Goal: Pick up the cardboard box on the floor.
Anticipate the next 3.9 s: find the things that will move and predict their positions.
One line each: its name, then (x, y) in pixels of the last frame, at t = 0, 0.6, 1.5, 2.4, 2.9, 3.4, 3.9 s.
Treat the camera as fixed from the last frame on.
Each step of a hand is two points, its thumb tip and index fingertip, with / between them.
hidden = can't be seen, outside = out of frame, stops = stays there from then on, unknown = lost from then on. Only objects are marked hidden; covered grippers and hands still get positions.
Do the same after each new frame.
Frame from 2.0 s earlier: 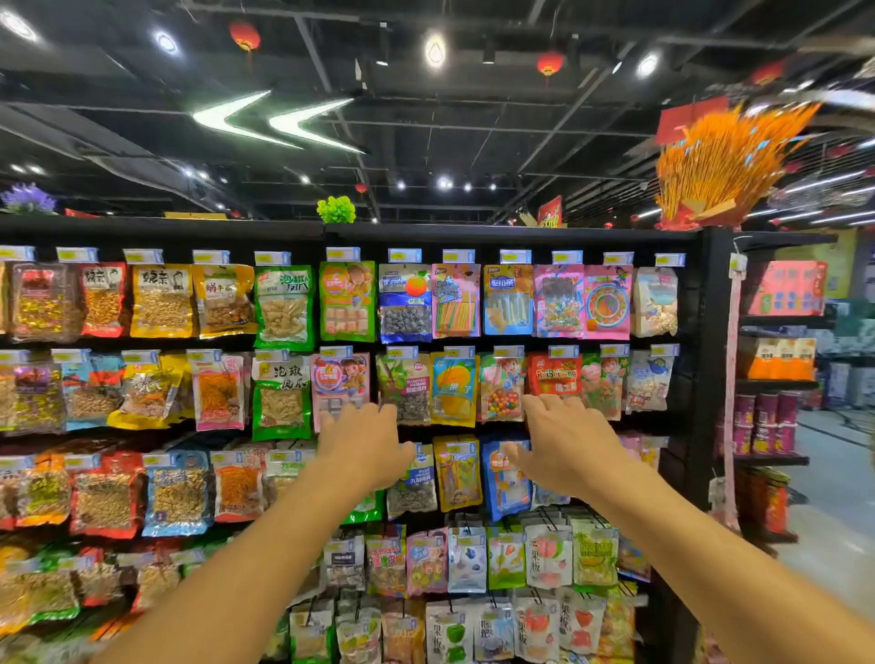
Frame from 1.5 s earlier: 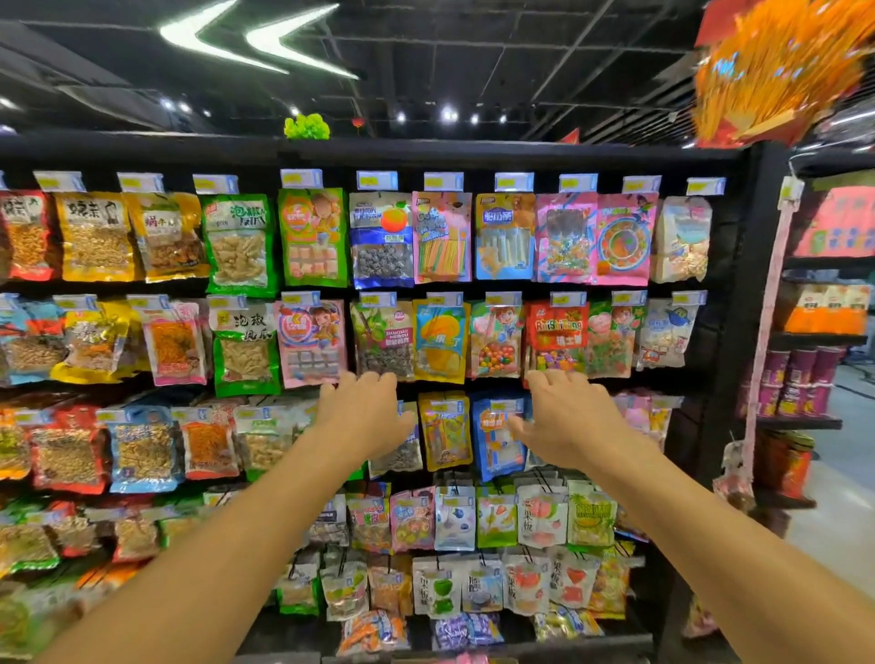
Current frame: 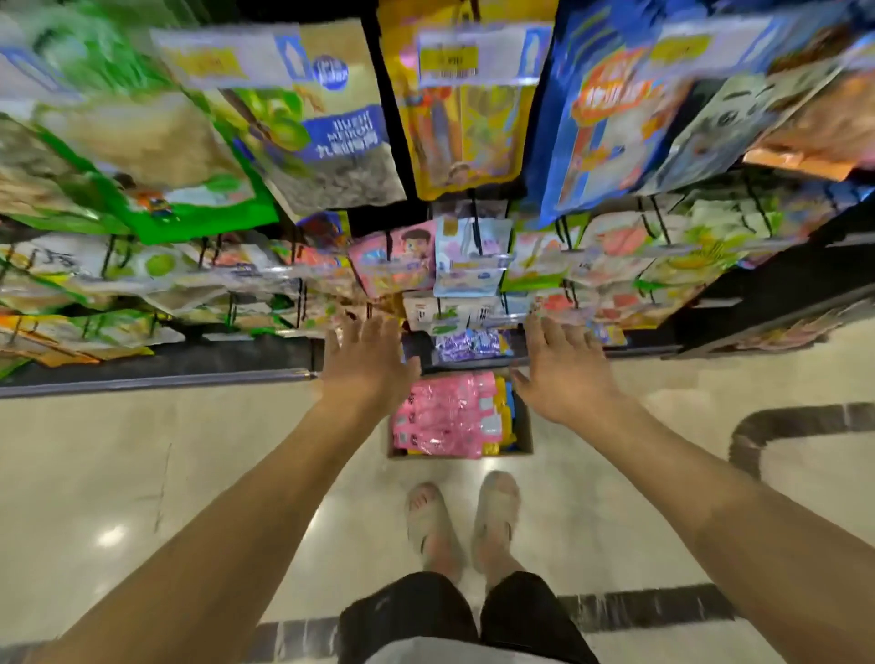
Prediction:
cardboard box of snacks: (461, 415) (461, 415) (456, 415) (438, 430) (360, 463) (107, 580) outside
left hand: (415, 354)/(391, 319) (421, 402)/(405, 388) (400, 414)/(392, 398) (354, 441)/(347, 418) (200, 523)/(177, 487) outside outside
right hand: (508, 371)/(534, 319) (506, 412)/(518, 392) (518, 412)/(528, 394) (523, 407)/(526, 381) (482, 378)/(477, 332) (296, 352)/(267, 287) outside

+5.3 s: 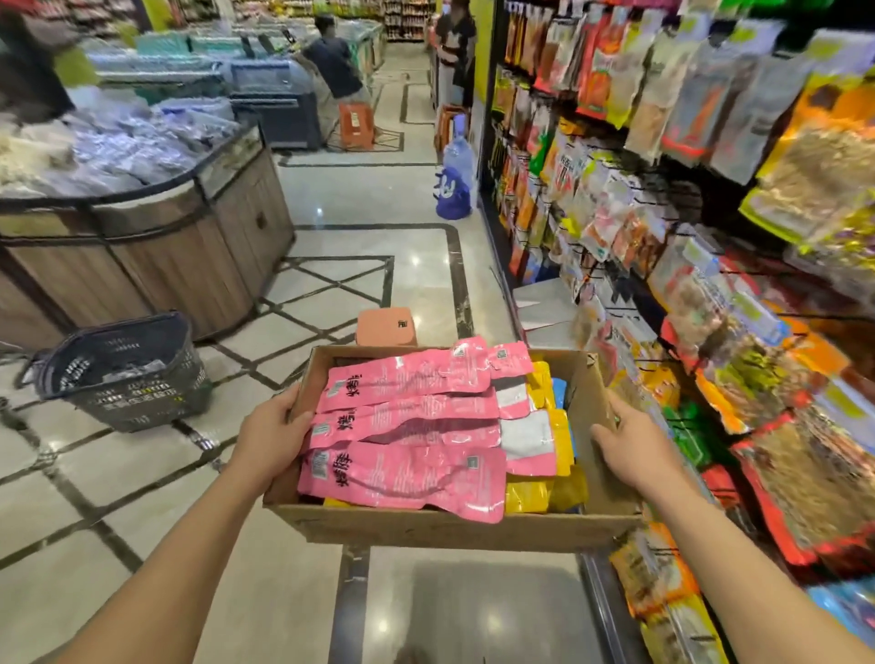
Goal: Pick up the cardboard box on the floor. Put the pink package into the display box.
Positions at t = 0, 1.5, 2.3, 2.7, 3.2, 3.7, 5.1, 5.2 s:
cardboard box of snacks: (454, 446) (415, 198) (453, 179) (470, 187) (477, 191) (478, 228) (482, 293) (481, 293)
left hand: (312, 413)/(316, 377) (354, 173)/(357, 163) (411, 154)/(420, 144) (434, 159)/(442, 154) (456, 166)/(463, 162) (469, 203)/(477, 202) (483, 268)/(489, 267) (482, 267)/(486, 263)
right hand: (593, 425)/(591, 389) (474, 186)/(475, 177) (503, 182)/(507, 173) (514, 193)/(521, 184) (506, 199)/(518, 192) (495, 239)/(508, 237) (490, 308)/(500, 312) (490, 305)/(499, 310)

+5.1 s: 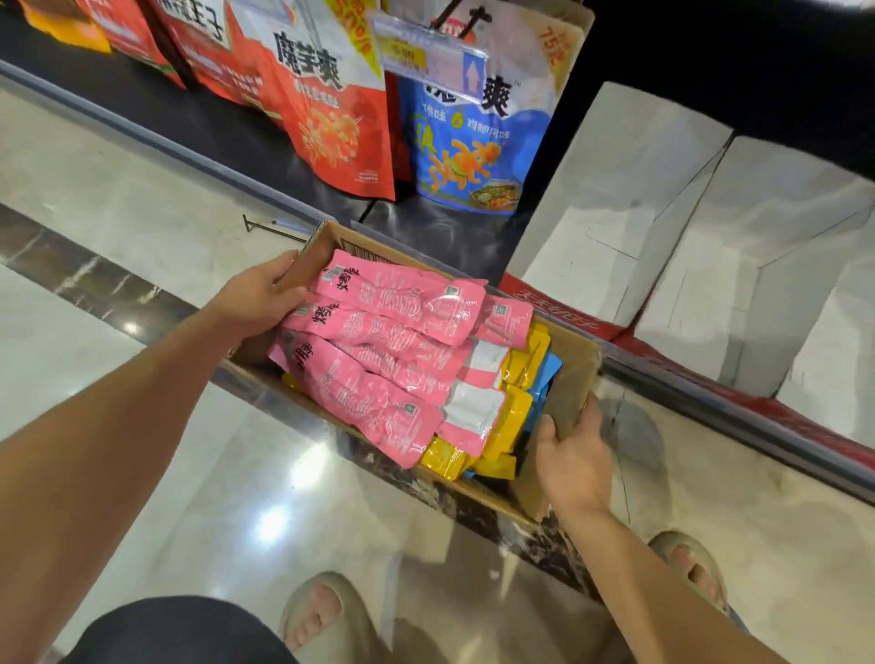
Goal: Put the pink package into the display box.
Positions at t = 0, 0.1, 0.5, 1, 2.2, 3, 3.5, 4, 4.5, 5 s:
pink snack package: (358, 397) (358, 397) (358, 397) (358, 397) (386, 333) (574, 292) (618, 230) (619, 256) (625, 241) (625, 241)
pink snack package: (401, 296) (401, 296) (401, 296) (401, 296) (483, 272) (689, 293) (717, 265) (717, 271) (698, 248) (579, 228)
left hand: (316, 289)/(318, 256) (304, 287)/(284, 249) (302, 321)/(240, 275) (360, 358)/(322, 375) (381, 351)/(377, 335) (589, 292)/(590, 287) (621, 230)/(607, 228) (620, 262)/(597, 263) (565, 186)/(550, 173) (534, 212)/(527, 240)
right hand: (551, 416)/(583, 389) (545, 412)/(580, 392) (547, 379)/(565, 346) (430, 340)/(441, 290) (535, 309)/(539, 295) (731, 310)/(719, 298) (774, 241)/(759, 237) (753, 251)/(736, 247) (721, 237)/(717, 232) (589, 212)/(587, 233)

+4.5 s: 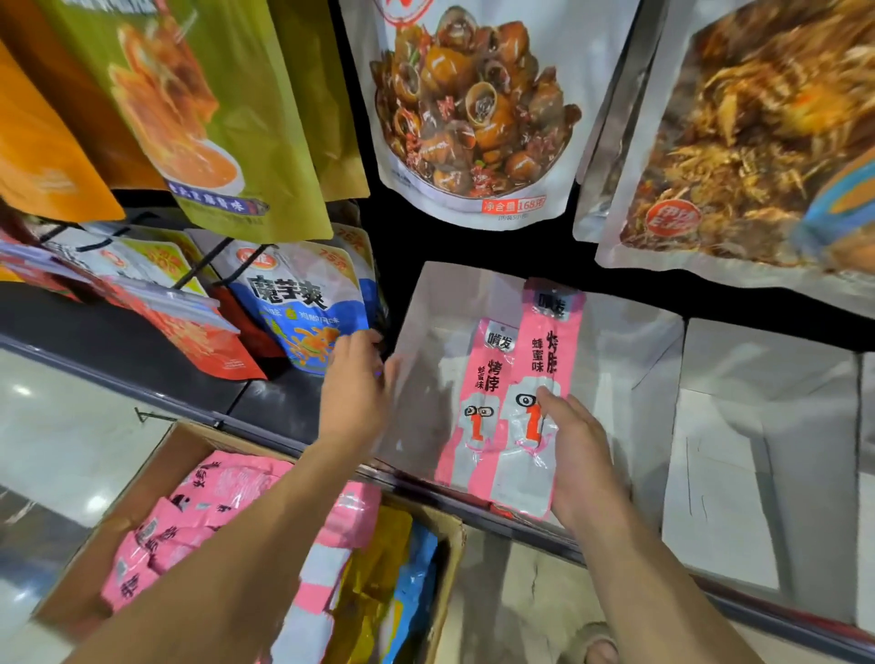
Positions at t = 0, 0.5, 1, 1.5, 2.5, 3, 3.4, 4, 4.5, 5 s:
pink snack package: (533, 397) (436, 384) (428, 392) (436, 369) stops
pink snack package: hidden hidden hidden hidden (200, 572) (200, 572) (161, 601) (135, 624) (349, 495) (462, 394)
pink snack package: hidden hidden hidden hidden (225, 497) (239, 492) (228, 486) (369, 517) (546, 465) (591, 421)
left hand: (394, 358)/(380, 347) (381, 380)/(378, 409) (385, 379)/(389, 395) (292, 436)/(276, 429) (240, 550)/(166, 573) (255, 564)/(176, 577) (186, 628)/(198, 616) outside/(162, 630) (346, 540)/(361, 524) (448, 422)/(450, 421)
right hand: (533, 394)/(528, 391) (430, 374)/(439, 391) (427, 388)/(452, 394) (385, 424)/(415, 387) (232, 521)/(248, 481) (296, 499)/(271, 487) (287, 522)/(273, 487) (391, 572)/(384, 538) (549, 513)/(537, 492) (578, 459)/(565, 443)

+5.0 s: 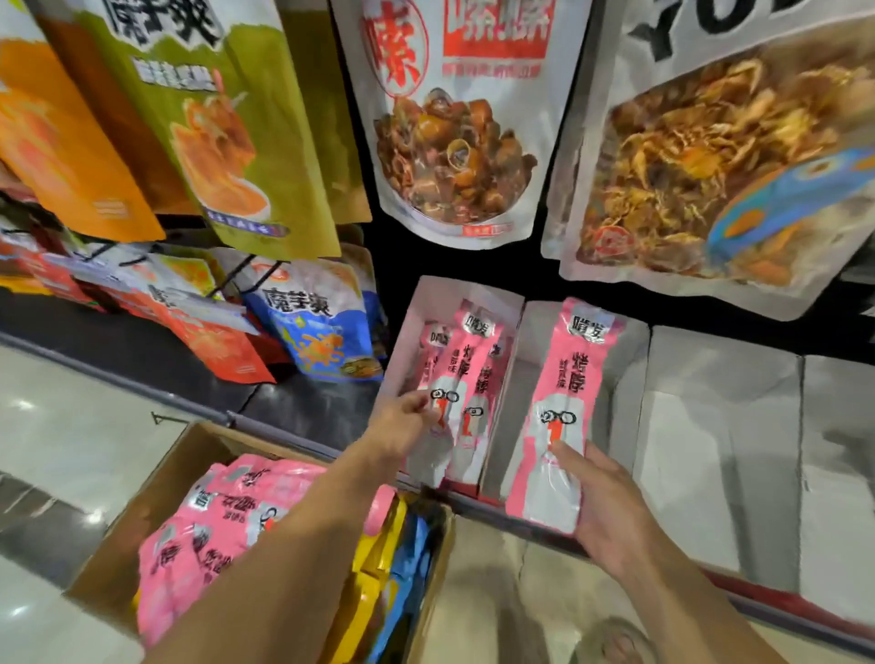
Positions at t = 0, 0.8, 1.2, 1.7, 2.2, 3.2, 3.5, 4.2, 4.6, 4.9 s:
pink snack package: (453, 393) (473, 401) stops
pink snack package: (563, 413) (535, 398) (447, 387) (422, 389) (430, 372) stops
pink snack package: hidden hidden hidden hidden (154, 608) (154, 608) (135, 646) (122, 593) (293, 506) (380, 446)
pink snack package: hidden hidden hidden hidden hidden (281, 497) (285, 510) (361, 524) (484, 498) (533, 480)
left hand: (440, 418)/(441, 416) (438, 396)/(418, 386) (377, 397)/(381, 409) (379, 396)/(384, 406) (354, 423)/(338, 410) (208, 605)/(121, 612) (195, 613)/(114, 612) (147, 556)/(189, 536) (302, 499)/(323, 489) (386, 452)/(400, 446)
right hand: (551, 446)/(541, 434) (518, 432)/(512, 413) (432, 411)/(431, 401) (406, 406)/(418, 400) (407, 413)/(429, 396) (257, 524)/(279, 472) (260, 521)/(279, 489) (331, 488)/(334, 489) (464, 458)/(462, 457) (519, 434)/(516, 431)

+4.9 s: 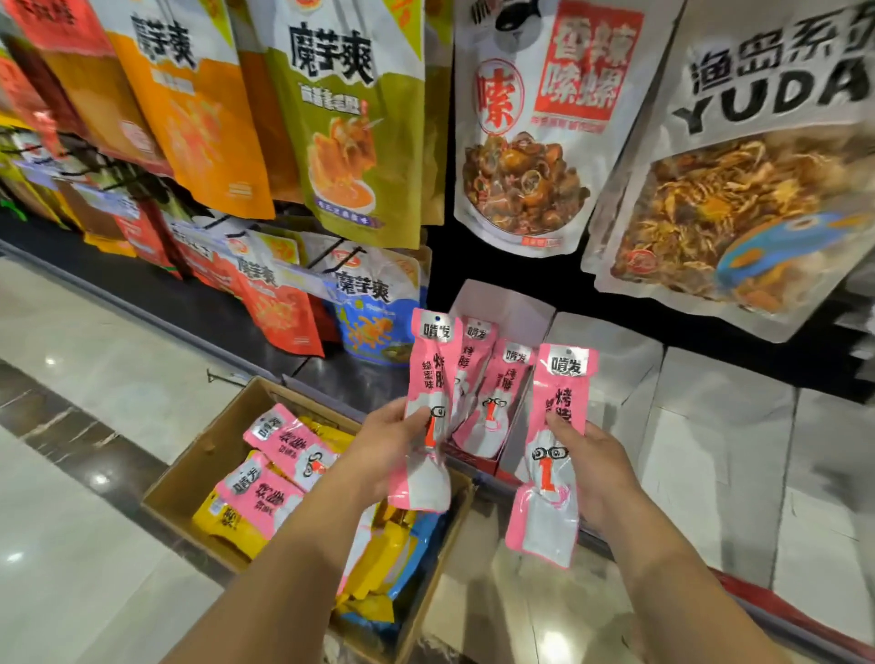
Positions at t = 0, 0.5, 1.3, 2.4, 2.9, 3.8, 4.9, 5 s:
pink snack package: (428, 408) (486, 381) (499, 385) stops
pink snack package: (551, 455) (578, 434) (552, 410) (445, 372) (431, 380) stops
pink snack package: (267, 500) (267, 500) (267, 500) (267, 500) (267, 500) (267, 500) (331, 466) (365, 455)
pink snack package: (298, 452) (298, 452) (298, 452) (298, 452) (298, 452) (298, 452) (419, 428) (455, 426)
left hand: (430, 416)/(441, 413) (474, 378)/(470, 379) (452, 362)/(435, 356) (420, 362)/(417, 386) (363, 394)/(351, 407) (300, 495)/(239, 520) (344, 458)/(333, 443) (377, 466)/(367, 442)
right hand: (543, 415)/(540, 414) (575, 410)/(566, 413) (551, 395)/(548, 396) (446, 368)/(468, 371) (449, 377)/(462, 374) (293, 475)/(317, 449) (406, 438)/(418, 422) (445, 428)/(452, 420)

